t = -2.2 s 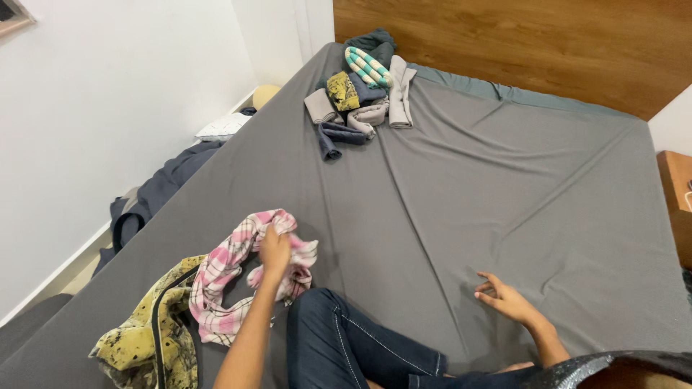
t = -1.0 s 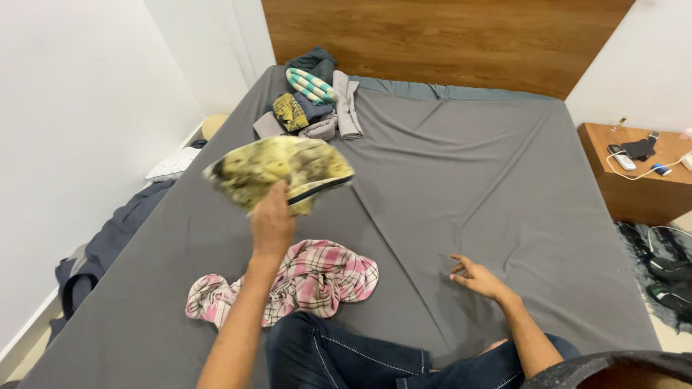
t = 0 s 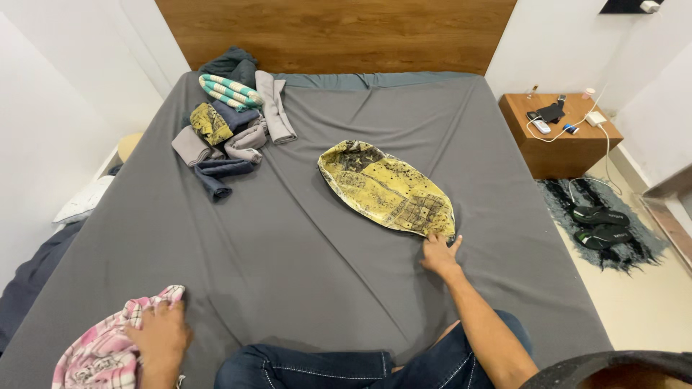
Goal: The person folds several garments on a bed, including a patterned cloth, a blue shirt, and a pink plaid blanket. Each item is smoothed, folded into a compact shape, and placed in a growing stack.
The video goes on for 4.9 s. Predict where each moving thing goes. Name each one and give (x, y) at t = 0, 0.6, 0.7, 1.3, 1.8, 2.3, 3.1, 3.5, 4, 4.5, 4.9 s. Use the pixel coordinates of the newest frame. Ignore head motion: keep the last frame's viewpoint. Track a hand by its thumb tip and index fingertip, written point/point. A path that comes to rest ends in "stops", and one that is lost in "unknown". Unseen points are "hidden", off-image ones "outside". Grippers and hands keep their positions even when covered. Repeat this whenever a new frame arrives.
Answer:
yellow and black patterned cloth: (387, 191) (360, 212) (376, 212) (355, 218) (357, 219) (350, 220) (292, 253) (298, 250) (352, 270) (350, 258) (348, 259)
left hand: (182, 326)/(178, 303) (371, 274)/(352, 269) (380, 273)/(371, 271) (346, 287)/(330, 272) (358, 289)/(358, 284) (344, 281)/(349, 272) (249, 302)/(234, 286) (230, 300)/(231, 291) (277, 297)/(267, 276) (258, 276)/(253, 276) (262, 243)/(250, 247)
right hand: (422, 264)/(427, 244) (403, 250)/(414, 233) (403, 255)/(413, 239) (380, 270)/(378, 264) (394, 261)/(393, 241) (383, 256)/(376, 250) (365, 242)/(363, 227) (374, 202)/(369, 196) (439, 257)/(429, 238) (438, 230)/(440, 209) (431, 232)/(438, 211)

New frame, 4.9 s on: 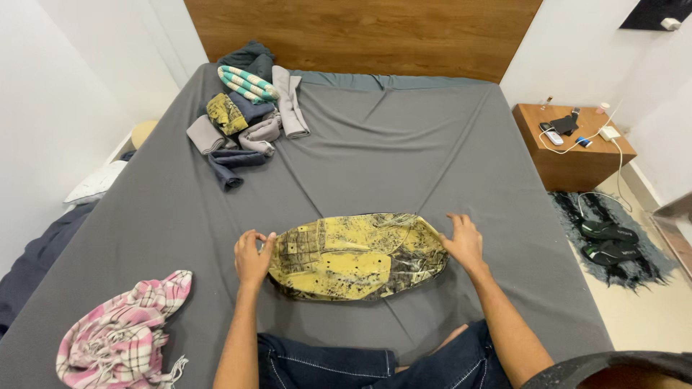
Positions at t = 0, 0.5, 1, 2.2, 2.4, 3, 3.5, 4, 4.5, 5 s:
yellow and black patterned cloth: (357, 257) (355, 260) (354, 261) (354, 275) (352, 274) (360, 277) (356, 278) (355, 264) (356, 263) (356, 244)
left hand: (273, 236)/(262, 239) (277, 257)/(277, 236) (274, 268)/(275, 249) (281, 268)/(288, 263) (284, 277)/(285, 268) (301, 276)/(293, 257) (290, 279)/(291, 263) (293, 283)/(289, 263) (300, 271)/(286, 253) (274, 262)/(279, 248)
right hand: (441, 235)/(449, 214) (414, 227)/(405, 207) (426, 253)/(420, 238) (414, 264)/(407, 259) (416, 273)/(410, 264) (332, 281)/(330, 261) (405, 272)/(403, 263) (404, 279)/(406, 265) (428, 252)/(433, 240) (432, 249)/(424, 235)

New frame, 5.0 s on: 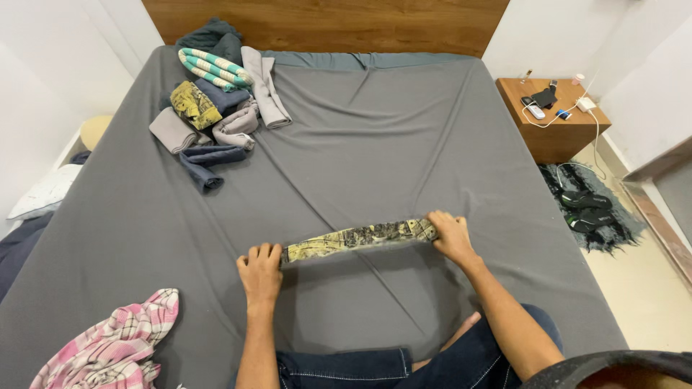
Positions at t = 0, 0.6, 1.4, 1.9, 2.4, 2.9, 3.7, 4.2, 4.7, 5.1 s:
yellow and black patterned cloth: (359, 238) (357, 249) (375, 245) (384, 243) (383, 247) (393, 247) (418, 229) (409, 238) (411, 254) (377, 266)
left hand: (274, 264)/(278, 249) (288, 261)/(271, 253) (298, 254)/(281, 245) (338, 244)/(310, 224) (345, 248)/(349, 225) (342, 246)/(315, 232) (423, 218)/(407, 205) (424, 228)/(411, 213) (427, 239)/(408, 234) (373, 264)/(364, 261)
right hand: (437, 237)/(428, 223) (371, 250)/(373, 224) (330, 229)/(332, 228) (335, 223)/(334, 225) (402, 227)/(400, 219) (354, 258)/(358, 228) (432, 225)/(421, 225) (436, 219)/(439, 209) (430, 216)/(450, 205) (376, 272)/(376, 263)

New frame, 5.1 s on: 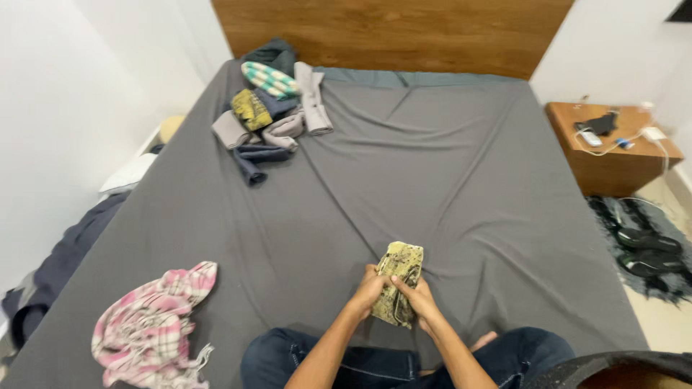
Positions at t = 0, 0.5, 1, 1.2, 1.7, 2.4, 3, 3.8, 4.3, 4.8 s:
yellow and black patterned cloth: (398, 281) (366, 267) (285, 125) (238, 130) (267, 160) stops
pink plaid fringed blanket: (149, 327) (149, 327) (149, 327) (149, 327) (149, 327) (180, 301) (398, 232) (389, 251) (358, 273) (377, 315)
left hand: (391, 271)/(382, 267) (318, 233)/(314, 231) (240, 221)/(233, 220) (248, 222)/(240, 219) (251, 227)/(239, 224) (165, 282)/(149, 262) (379, 230)/(368, 225) (308, 223)/(306, 229) (284, 265)/(283, 254) (296, 360)/(291, 363)
right hand: (392, 278)/(394, 271) (343, 263)/(353, 242) (236, 130)/(224, 120) (231, 153)/(216, 138) (368, 297)/(356, 283) (384, 295)/(377, 275) (463, 237)/(459, 220) (494, 240)/(467, 230) (432, 276)/(420, 273) (453, 383)/(452, 381)

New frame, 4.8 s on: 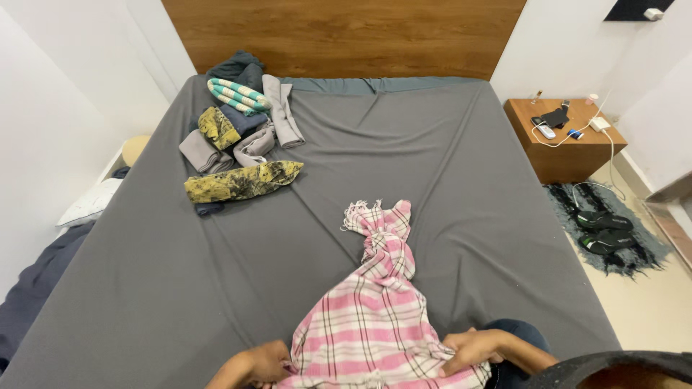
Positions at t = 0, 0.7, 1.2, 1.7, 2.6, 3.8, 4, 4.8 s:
yellow and black patterned cloth: (242, 182) (242, 182) (242, 182) (242, 182) (231, 180) (202, 184) stops
pink plaid fringed blanket: (370, 319) (396, 17) (385, 173) (397, 196) (391, 183) (397, 184) (396, 187) (409, 178)
left hand: (291, 374)/(286, 379) (232, 40)/(232, 38) (305, 245)/(307, 242) (314, 277)/(312, 272) (237, 188)/(251, 167) (344, 283)/(327, 272) (318, 266)/(312, 266) (320, 222)/(324, 228)
right hand: (444, 376)/(445, 375) (554, 52)/(559, 37) (450, 248)/(450, 241) (447, 264)/(444, 262) (385, 258)/(402, 239) (408, 259)/(412, 247) (461, 244)/(455, 244) (449, 221)/(442, 227)

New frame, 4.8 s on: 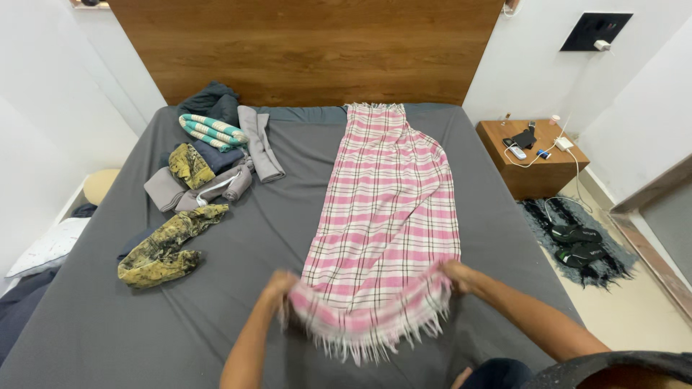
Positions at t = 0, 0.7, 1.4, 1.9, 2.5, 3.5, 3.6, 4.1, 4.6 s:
pink plaid fringed blanket: (386, 221) (356, 215) (352, 245) (352, 215) (350, 221) (355, 242) stops
left hand: (298, 277)/(303, 282) (276, 294)/(279, 293) (265, 353)/(261, 342) (262, 299)/(252, 291) (267, 311)/(263, 307) (265, 309)/(253, 308) (271, 310)/(254, 307) (260, 311)/(246, 308) (291, 309)/(284, 292)
right hand: (430, 267)/(423, 273) (450, 260)/(442, 263) (486, 301)/(487, 313) (463, 263)/(460, 263) (458, 278)/(466, 276) (449, 284)/(454, 277) (445, 283)/(454, 277) (447, 279)/(456, 262) (416, 281)/(431, 267)

